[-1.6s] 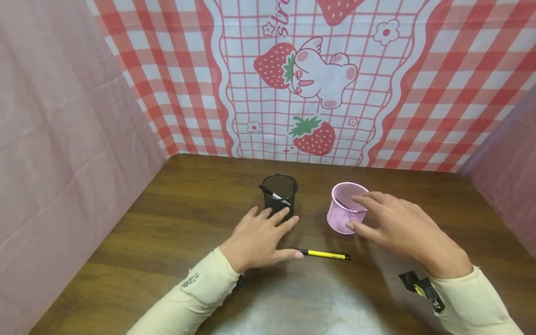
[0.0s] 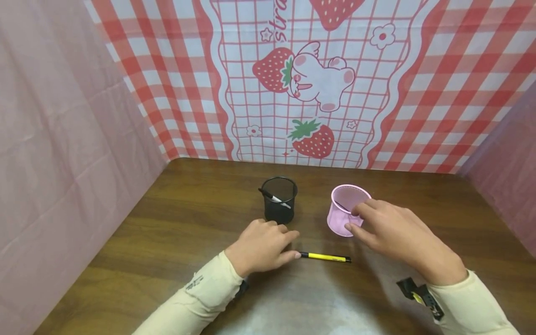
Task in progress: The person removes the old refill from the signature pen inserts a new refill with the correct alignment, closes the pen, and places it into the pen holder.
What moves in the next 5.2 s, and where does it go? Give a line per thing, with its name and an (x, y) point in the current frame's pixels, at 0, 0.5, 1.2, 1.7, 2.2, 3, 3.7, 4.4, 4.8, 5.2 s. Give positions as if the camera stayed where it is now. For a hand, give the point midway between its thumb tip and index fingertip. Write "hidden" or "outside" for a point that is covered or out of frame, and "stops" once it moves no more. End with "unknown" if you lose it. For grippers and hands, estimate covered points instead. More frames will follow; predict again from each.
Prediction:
right hand: (355, 223) (353, 225) (345, 230) (341, 235) (339, 237) (337, 241) (338, 243) (336, 247) (334, 249) (331, 248)

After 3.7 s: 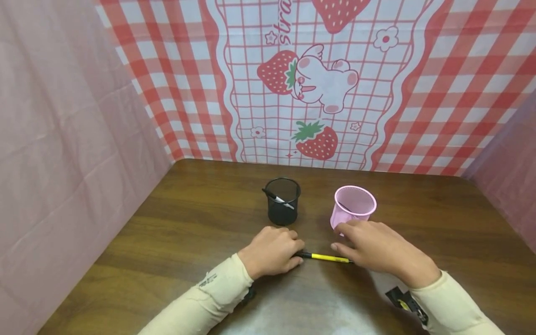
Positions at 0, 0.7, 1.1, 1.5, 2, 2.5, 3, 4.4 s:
yellow and black pen: (319, 257) (319, 257) (319, 257) (319, 257) (319, 257) (318, 258) (316, 251) (317, 235)
left hand: (304, 255) (305, 254) (304, 255) (304, 254) (303, 253) (300, 251) (296, 247) (298, 234)

